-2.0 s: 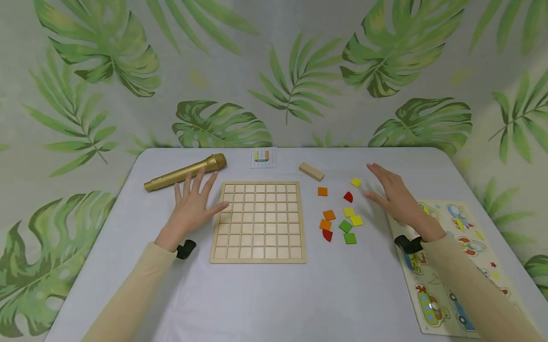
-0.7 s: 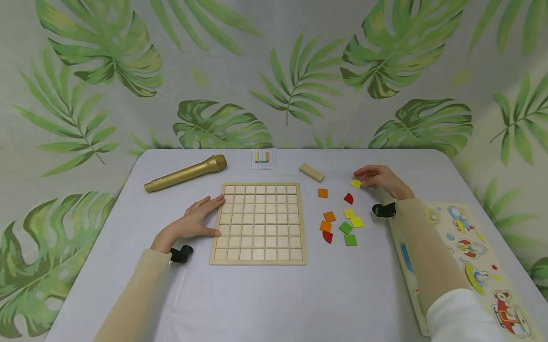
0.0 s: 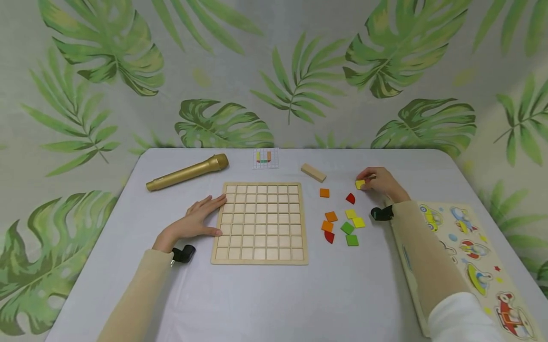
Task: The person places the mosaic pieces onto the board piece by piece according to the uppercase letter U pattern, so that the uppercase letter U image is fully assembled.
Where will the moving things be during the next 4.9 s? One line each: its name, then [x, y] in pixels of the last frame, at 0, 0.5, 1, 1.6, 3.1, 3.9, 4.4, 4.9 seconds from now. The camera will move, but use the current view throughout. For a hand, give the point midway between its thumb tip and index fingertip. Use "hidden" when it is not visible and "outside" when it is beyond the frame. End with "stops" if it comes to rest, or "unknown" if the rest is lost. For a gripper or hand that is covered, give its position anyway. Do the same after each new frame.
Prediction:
yellow square mosaic tile: [360, 183] [358, 183] [324, 185] [267, 189] [240, 198] stops
right hand: [361, 183] [359, 179] [327, 180] [272, 185] [257, 188] [338, 189] [355, 205] [354, 210]

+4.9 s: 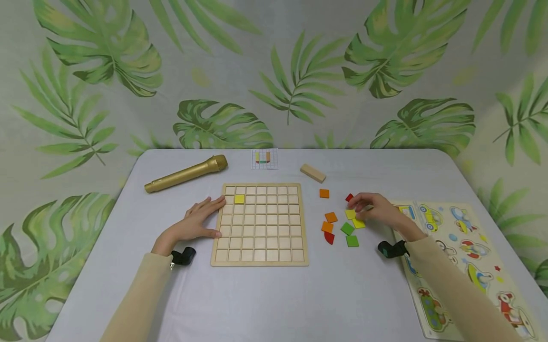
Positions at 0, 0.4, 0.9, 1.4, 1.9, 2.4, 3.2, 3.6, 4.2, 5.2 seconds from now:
yellow square mosaic tile: [350, 214] [350, 214] [349, 211] [319, 207] [282, 204] [251, 203] [239, 207] stops
right hand: [354, 211] [354, 212] [352, 207] [322, 203] [287, 199] [255, 199] [244, 203] [244, 205] [251, 199] [330, 187]

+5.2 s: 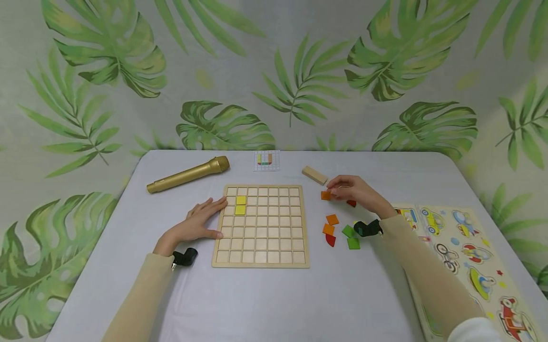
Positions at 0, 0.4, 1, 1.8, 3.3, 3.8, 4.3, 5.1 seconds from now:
yellow square mosaic tile: [360, 226] [360, 226] [360, 226] [359, 226] [314, 211] [282, 208] [255, 211] [239, 220]
right hand: [332, 189] [352, 192] [362, 212] [361, 223] [317, 207] [286, 204] [259, 207] [245, 214]

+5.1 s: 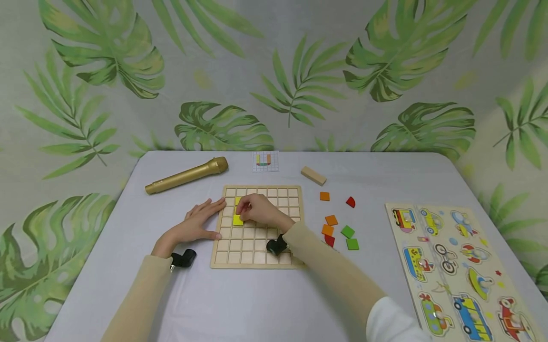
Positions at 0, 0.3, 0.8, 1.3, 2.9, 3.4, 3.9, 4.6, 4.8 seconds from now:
red quarter-circle mosaic tile: [350, 202] [350, 202] [350, 202] [350, 202] [350, 202] [350, 202] [351, 201] [346, 202] [336, 203]
right hand: [244, 215] [244, 217] [247, 200] [249, 200] [345, 193] [353, 197] [352, 201] [345, 199] [337, 200]

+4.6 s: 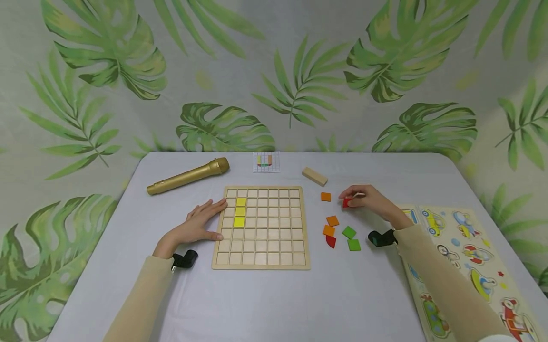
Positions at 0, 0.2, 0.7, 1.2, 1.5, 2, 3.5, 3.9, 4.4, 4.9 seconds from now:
red quarter-circle mosaic tile: [347, 202] [337, 203] [306, 211] [269, 223] [247, 229] [238, 233] stops
right hand: [346, 200] [338, 201] [308, 207] [273, 218] [253, 225] [244, 229] [307, 211] [327, 211] [346, 214] [352, 223]

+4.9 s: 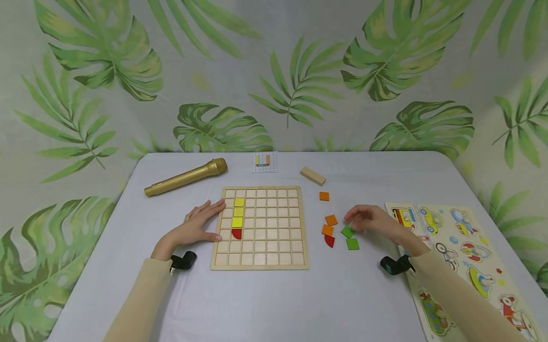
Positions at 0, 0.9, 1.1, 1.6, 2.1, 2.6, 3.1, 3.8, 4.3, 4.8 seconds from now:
green square mosaic tile: [348, 232] [347, 230] [345, 229] [318, 225] [289, 226] [259, 230] [248, 233] stops
right hand: [351, 222] [350, 227] [347, 224] [320, 219] [291, 221] [263, 226] [251, 229] [253, 228] [285, 220] [333, 217]

